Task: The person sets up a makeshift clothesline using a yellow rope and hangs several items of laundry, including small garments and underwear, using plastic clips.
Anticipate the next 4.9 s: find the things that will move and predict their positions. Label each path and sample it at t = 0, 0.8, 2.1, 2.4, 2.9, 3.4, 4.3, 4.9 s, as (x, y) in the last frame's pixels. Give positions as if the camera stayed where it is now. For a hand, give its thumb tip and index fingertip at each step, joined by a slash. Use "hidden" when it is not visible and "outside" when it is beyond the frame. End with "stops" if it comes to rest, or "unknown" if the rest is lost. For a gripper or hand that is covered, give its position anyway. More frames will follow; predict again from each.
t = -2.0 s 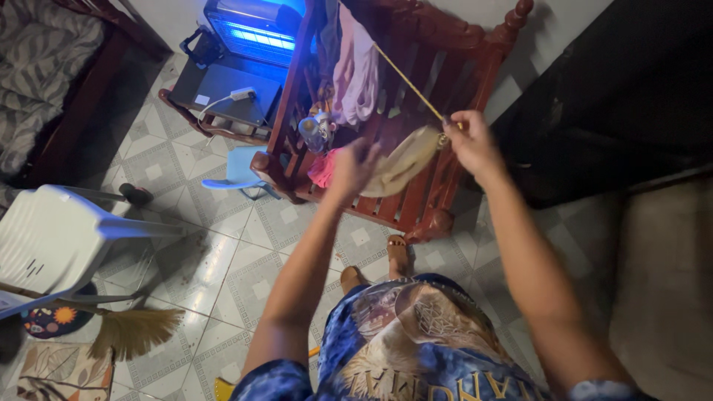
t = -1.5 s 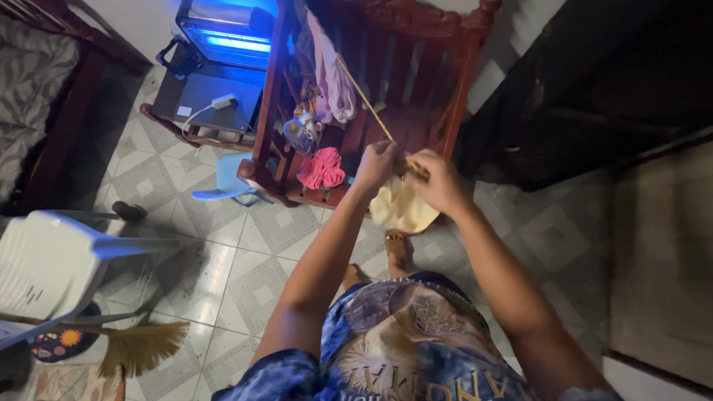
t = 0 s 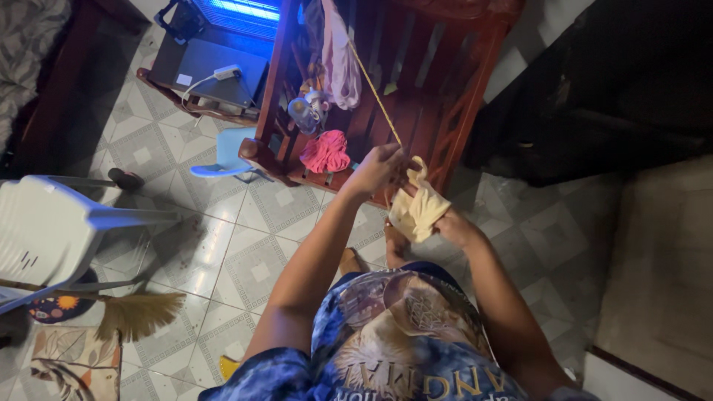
yellow rope: (384, 114) (379, 118) (399, 109) (391, 105) (389, 102) (374, 119) (390, 109) (400, 99)
pale yellow underwear: (419, 209) (414, 206) (417, 173) stops
bright pink underwear: (325, 151) (325, 151) (325, 151) (325, 151) (331, 132) (361, 170) (365, 182) (371, 158)
left hand: (401, 153)/(409, 167) (398, 155)/(401, 168) (347, 178)/(345, 174) (347, 170)/(344, 165) (328, 126)/(323, 125) (356, 162)/(365, 151) (323, 191)/(319, 170) (295, 173)/(298, 164)
right hand: (424, 219)/(409, 190) (388, 206)/(400, 178) (433, 187)/(436, 184) (429, 188)/(433, 184) (423, 183)/(428, 173) (397, 202)/(411, 169) (433, 197)/(431, 198) (469, 160)/(466, 167)

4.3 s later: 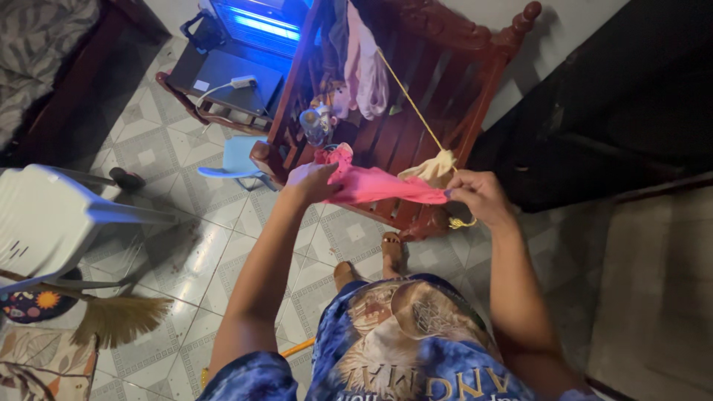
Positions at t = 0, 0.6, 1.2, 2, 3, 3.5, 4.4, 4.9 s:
yellow rope: (414, 108) (423, 101) (425, 117) (411, 106) (421, 87) (436, 72) (457, 72) (426, 92)
bright pink underwear: (379, 185) (386, 162) (372, 178) (398, 142) (420, 155) (426, 162) (419, 172) (432, 167)
left hand: (340, 188)/(336, 169) (313, 169)/(317, 161) (313, 138)/(336, 121) (386, 150)/(388, 133) (402, 192)/(390, 193) (374, 182)/(373, 171) (313, 190)/(317, 187) (390, 169)/(399, 167)
right hand: (451, 193)/(448, 194) (486, 160)/(483, 167) (459, 177)/(458, 181) (435, 181)/(439, 181) (464, 143)/(461, 140) (495, 126)/(496, 132) (539, 116)/(534, 127) (471, 156)/(469, 152)

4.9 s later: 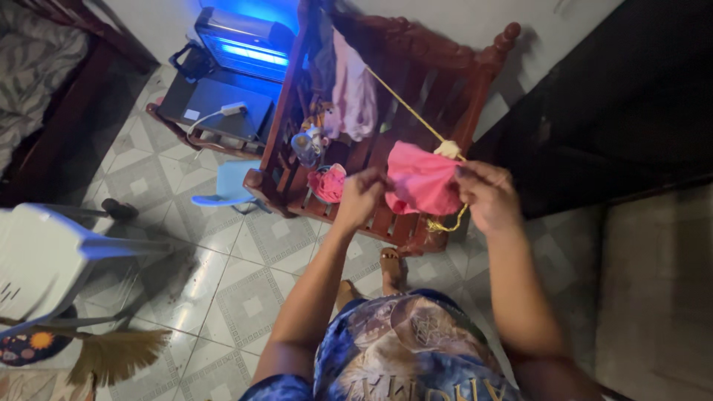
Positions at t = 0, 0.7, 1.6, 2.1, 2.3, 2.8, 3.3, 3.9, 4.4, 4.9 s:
yellow rope: (412, 111) (406, 126) (392, 108) (414, 131) (419, 124) (425, 146) (399, 121) (402, 136) (392, 134) (390, 143)
pale yellow underwear: (448, 149) (448, 149) (416, 157) (356, 105) stops
bright pink underwear: (423, 180) (410, 199) (396, 176) (321, 124) (394, 209) (444, 230) (418, 181) (419, 196) (421, 201) (429, 180)
left hand: (382, 186)/(390, 184) (399, 199)/(392, 193) (391, 120)/(393, 118) (368, 151)/(375, 150) (402, 223)/(423, 212) (457, 199)/(467, 188) (382, 169)/(389, 166) (415, 190)/(422, 180) (421, 191)/(427, 188) (417, 188)/(415, 193)
right hand: (460, 172)/(458, 168) (431, 197)/(428, 194) (439, 184)/(440, 183) (451, 183)/(443, 186) (457, 171)/(450, 177) (462, 174)/(446, 179) (442, 181)/(447, 200) (438, 184)/(442, 202) (433, 190)/(428, 199) (463, 164)/(459, 156)

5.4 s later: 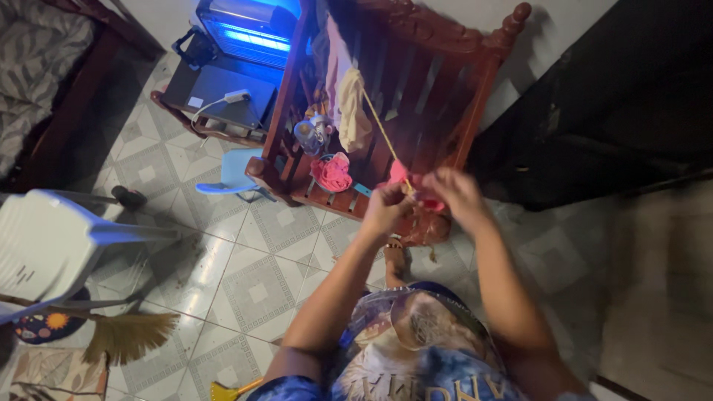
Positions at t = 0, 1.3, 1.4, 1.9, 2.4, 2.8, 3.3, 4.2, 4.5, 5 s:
yellow rope: (384, 135) (421, 159) (420, 162) (414, 134) (381, 122) (396, 125) (396, 141) (410, 141) (407, 125) (403, 116)
bright pink underwear: (410, 186) outside stops
bright pink underwear: (331, 173) (331, 173) (331, 173) (334, 148) (368, 170) (386, 227) (391, 224) (389, 198) (359, 200) (353, 198)
left hand: (416, 197)/(417, 198) (350, 196)/(347, 188) (349, 193)/(345, 186) (323, 148)/(320, 143) (347, 170)/(343, 165) (368, 227)/(365, 187) (362, 247)/(353, 219) (383, 222)/(349, 179) (310, 220)/(263, 209) (320, 229)/(252, 227)
right hand: (433, 180)/(425, 183) (479, 247)/(474, 252) (478, 244)/(473, 252) (469, 217)/(459, 224) (409, 212)/(419, 182) (430, 198)/(430, 202) (428, 208)/(427, 207) (436, 205)/(436, 202) (451, 179)/(454, 179) (457, 161)/(455, 172)

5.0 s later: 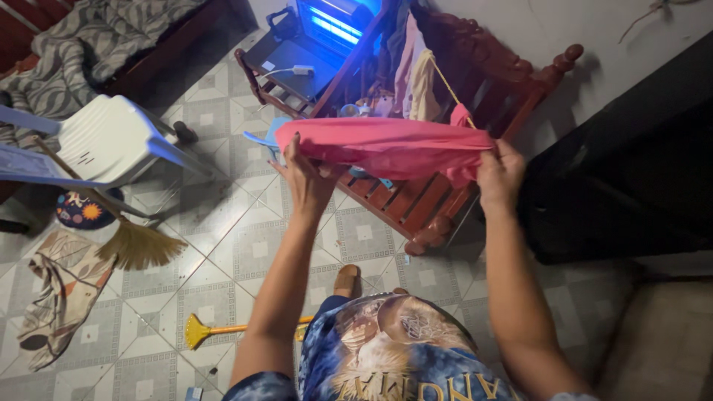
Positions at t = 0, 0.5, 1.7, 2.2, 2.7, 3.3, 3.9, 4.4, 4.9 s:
yellow rope: (449, 89) (433, 100) (451, 120) (448, 123) (447, 119) (436, 112) (439, 121) (457, 155) (456, 147)
bright pink underwear: (384, 148) (378, 152) (392, 189) (386, 182) (401, 213) (392, 202) (417, 181) (410, 202) (471, 214)
left hand: (348, 166)/(298, 135) (330, 129)/(311, 132) (333, 200)/(333, 181) (336, 198)/(336, 178) (332, 200)/(334, 201) (381, 180)/(393, 179) (401, 163)/(404, 141) (457, 178)/(446, 193) (469, 164)/(474, 184)
right hand: (483, 140)/(479, 150) (453, 164)/(450, 174) (465, 169)/(477, 179) (456, 178)/(470, 182) (459, 180)/(473, 184) (449, 162)/(446, 157) (451, 181)/(447, 167) (468, 184)/(469, 185) (487, 227)/(478, 225)

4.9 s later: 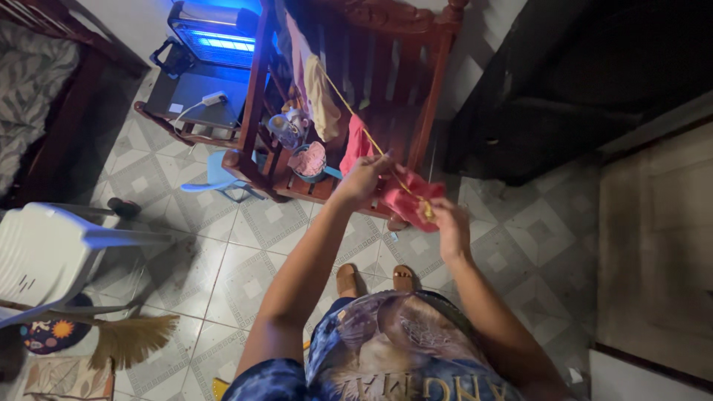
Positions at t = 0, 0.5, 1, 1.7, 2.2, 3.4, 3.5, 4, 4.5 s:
yellow rope: (371, 139) (373, 141) (374, 145) (388, 154) (383, 153) (374, 123) (378, 123) (408, 149) (397, 156)
pale yellow underwear: (322, 100) (322, 100) (322, 100) (322, 100) (322, 100) (318, 55) (323, 62) stops
bright pink underwear: (356, 145) (356, 145) (356, 145) (356, 145) (356, 145) (338, 98) (340, 64) stops
bright pink underwear: (411, 199) (383, 209) (441, 213) (445, 225) (435, 225) (398, 179) (398, 179) (397, 155) (345, 113)
left hand: (388, 154)/(402, 172) (390, 157)/(400, 175) (393, 164)/(400, 177) (410, 190)/(402, 185) (411, 214)/(414, 214) (320, 60)/(300, 58) (337, 81)/(327, 89) (383, 116)/(383, 118) (302, 137)/(300, 127)
right hand: (432, 205)/(423, 206) (394, 174)/(373, 172) (428, 184)/(402, 183) (423, 229)/(427, 214) (415, 225)/(415, 206) (432, 207)/(423, 209) (435, 203)/(426, 206) (443, 197)/(435, 202) (444, 223)/(438, 218)

